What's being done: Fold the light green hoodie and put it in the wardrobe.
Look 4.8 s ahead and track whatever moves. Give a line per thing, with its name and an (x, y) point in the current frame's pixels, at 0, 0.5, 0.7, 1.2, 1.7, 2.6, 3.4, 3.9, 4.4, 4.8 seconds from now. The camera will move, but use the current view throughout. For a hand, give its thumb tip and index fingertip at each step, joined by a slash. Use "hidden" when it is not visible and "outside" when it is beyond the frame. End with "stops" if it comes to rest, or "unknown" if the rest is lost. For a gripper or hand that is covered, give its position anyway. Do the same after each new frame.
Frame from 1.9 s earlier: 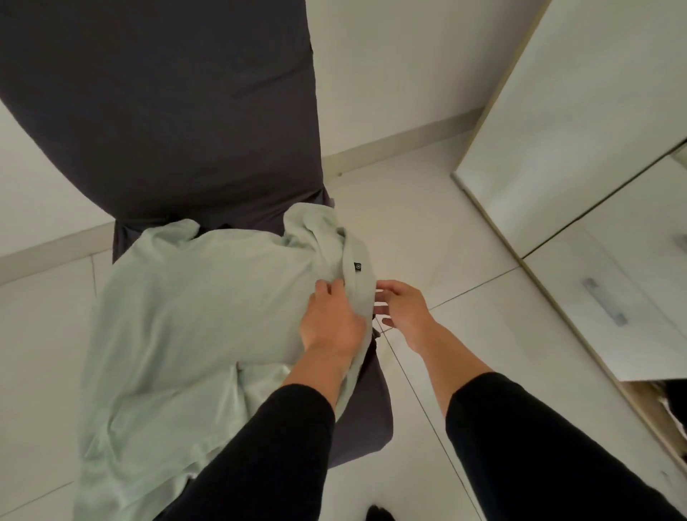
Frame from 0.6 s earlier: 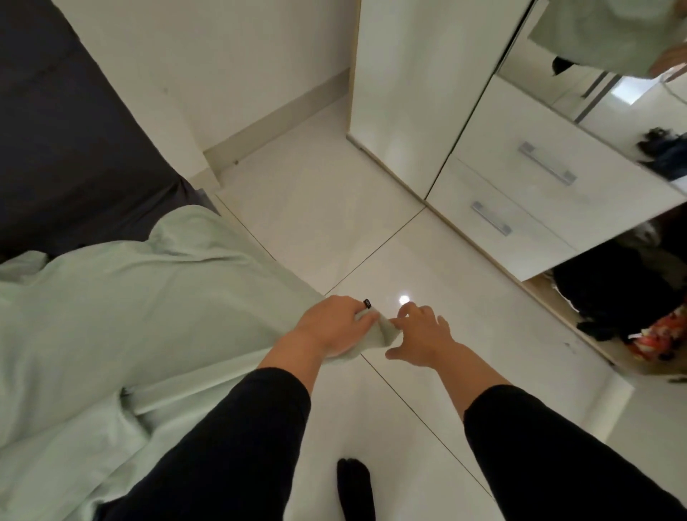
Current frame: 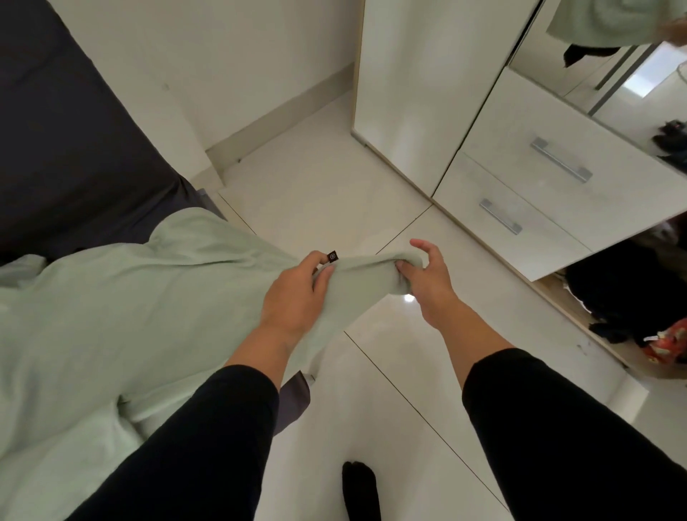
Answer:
light green printed top: (145, 338) (151, 329) (147, 330) (136, 339) (106, 354) (86, 385) (107, 372) (83, 388) (32, 429) (104, 417)
left hand: (328, 264)/(327, 266) (311, 249)/(310, 253) (309, 280)/(306, 282) (290, 276)/(283, 277) (216, 329)/(235, 307) (106, 418)/(109, 407) outside outside outside outside/(8, 475)
right hand: (396, 262)/(404, 241) (385, 224)/(384, 214) (376, 239)/(367, 220) (382, 257)/(374, 228) (282, 296)/(264, 291) (174, 360)/(181, 359) (25, 275)/(46, 266) outside/(32, 275) outside (84, 358)/(102, 329)

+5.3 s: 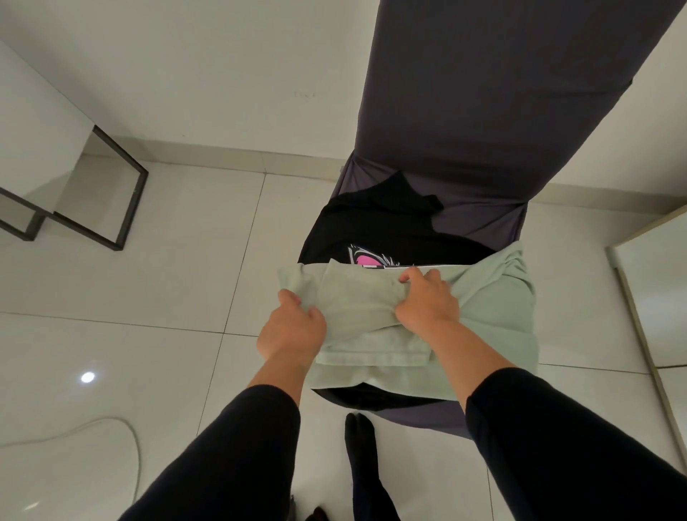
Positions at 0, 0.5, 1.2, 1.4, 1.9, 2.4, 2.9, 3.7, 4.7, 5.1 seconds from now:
light green printed top: (403, 328) (390, 325) (375, 296) (384, 298) (404, 312) (418, 308) (418, 306) (423, 313) (447, 325) (462, 324)
left hand: (306, 304)/(293, 299) (277, 259)/(291, 275) (251, 221)/(257, 229) (262, 227)/(253, 227) (445, 251)/(442, 251) (473, 267)/(462, 259) (495, 305)/(476, 307) (487, 341)/(496, 335) (509, 371)/(540, 362) (630, 313)/(597, 282)
right hand: (407, 303)/(401, 278) (359, 256)/(358, 255) (328, 230)/(334, 236) (355, 226)/(352, 231) (491, 254)/(475, 243) (556, 275)/(547, 262) (583, 352)/(590, 335) (557, 380)/(552, 376) (683, 378)/(596, 332) outside/(620, 308)

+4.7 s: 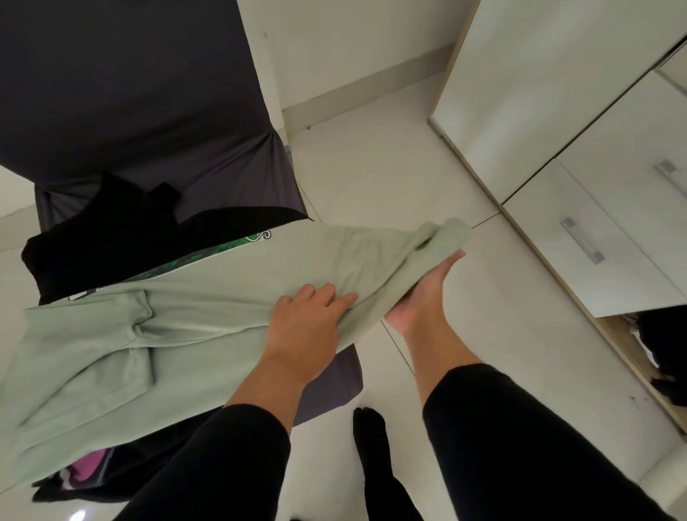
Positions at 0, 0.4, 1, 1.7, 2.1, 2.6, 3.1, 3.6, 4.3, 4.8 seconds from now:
light green printed top: (231, 328) (223, 328) (123, 364) (100, 364) (91, 363) (85, 379) (109, 363) (39, 382) hidden hidden
left hand: (325, 327)/(349, 299) (372, 215)/(342, 194) (49, 228)/(85, 243) outside outside outside (139, 376)/(86, 331) (65, 389)/(59, 365) unknown
right hand: (456, 242)/(385, 237) (461, 203)/(379, 207) (179, 247)/(137, 264) (43, 410)/outside outside (20, 406)/(25, 357) (157, 316)/(174, 272) outside unknown

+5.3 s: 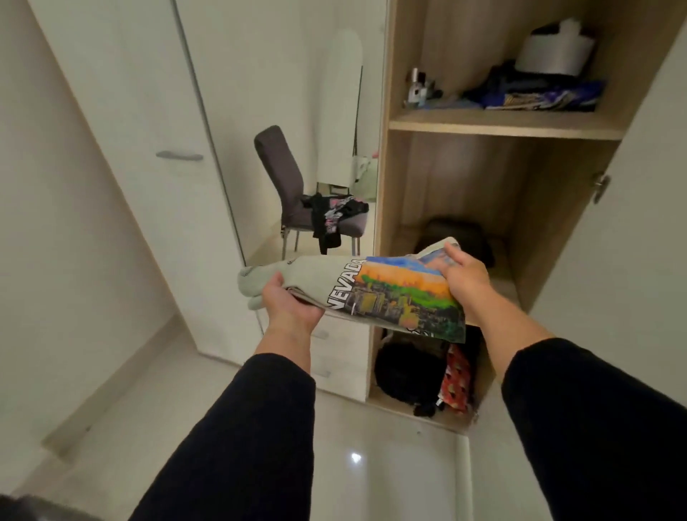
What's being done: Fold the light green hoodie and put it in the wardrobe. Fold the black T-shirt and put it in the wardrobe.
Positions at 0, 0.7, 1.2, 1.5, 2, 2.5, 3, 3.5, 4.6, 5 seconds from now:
light green printed top: (360, 290) (448, 272) (458, 268) (452, 287) (449, 288) (450, 293) (454, 283) (454, 283) hidden hidden
left hand: (287, 269)/(310, 264) (407, 242)/(421, 246) (425, 243)/(436, 247) (420, 276)/(420, 276) (421, 292)/(400, 269) (434, 291)/(426, 276) (426, 273)/(421, 260) (364, 278)/(360, 256) outside outside
right hand: (440, 262)/(445, 243) (511, 260)/(519, 248) (506, 263)/(519, 255) (499, 282)/(508, 275) (488, 284)/(491, 279) (471, 292)/(479, 283) (469, 273)/(476, 268) (414, 279)/(413, 277) outside outside

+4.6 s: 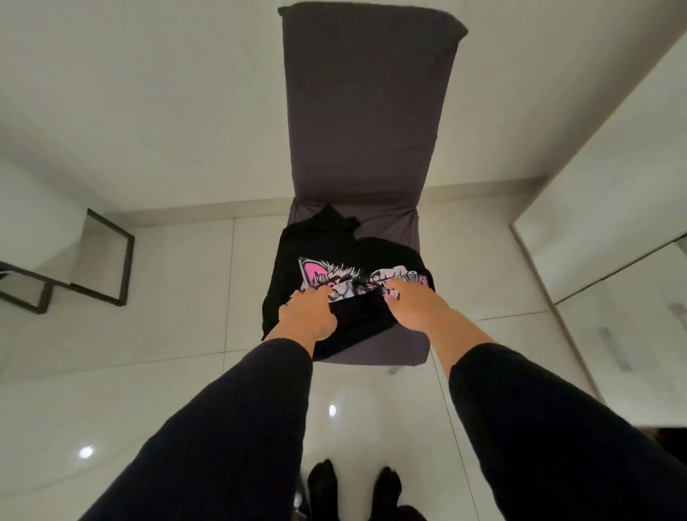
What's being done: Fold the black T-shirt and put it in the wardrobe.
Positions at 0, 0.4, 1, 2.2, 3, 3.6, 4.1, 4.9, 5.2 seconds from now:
black cat-print T-shirt: (343, 279) (337, 290) (338, 278) (384, 252) (361, 257) (363, 260) (352, 251) (343, 131) (340, 112)
left hand: (330, 315)/(330, 288) (322, 354)/(316, 328) (313, 289)/(313, 283) (352, 159)/(345, 136) (249, 108)/(254, 148) (248, 187)/(249, 200) (249, 198)/(253, 213) (233, 22)/(258, 15) (231, 21)/(254, 17)
right hand: (387, 294)/(383, 285) (368, 334)/(355, 313) (365, 276)/(359, 274) (450, 152)/(433, 162) (417, 197)/(427, 212) (435, 192)/(449, 214) (423, 187)/(427, 188) (443, 42)/(420, 48) (440, 35)/(429, 44)

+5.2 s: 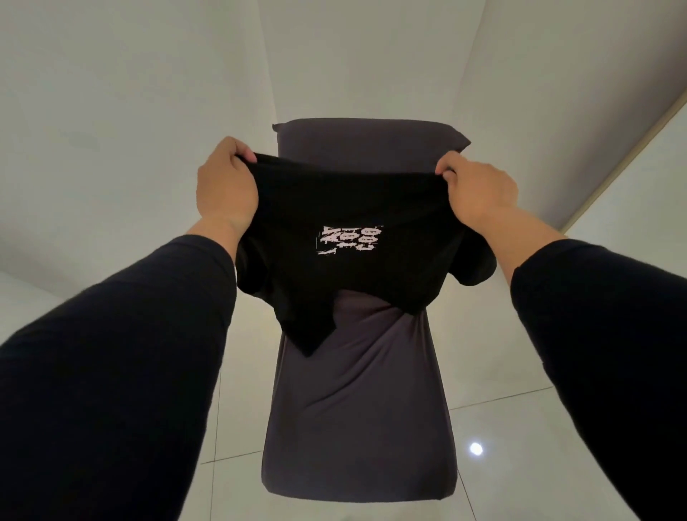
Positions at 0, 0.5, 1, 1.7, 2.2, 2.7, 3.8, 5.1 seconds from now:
black cat-print T-shirt: (349, 242) (349, 352) (359, 391) (354, 383) (352, 366) (355, 371) (350, 385) (349, 377)
left hand: (225, 165)/(251, 158) (260, 350)/(263, 337) (279, 486)/(284, 471) (284, 400)/(281, 390) (284, 369)/(282, 364) (273, 401)/(285, 399) (266, 443)/(261, 435) (263, 415)/(262, 427)
right hand: (455, 163)/(442, 167) (424, 332)/(432, 342) (410, 425)/(420, 433) (360, 380)/(359, 371) (353, 358)/(351, 354) (361, 382)/(353, 392) (360, 408)/(356, 397) (368, 378)/(369, 371)

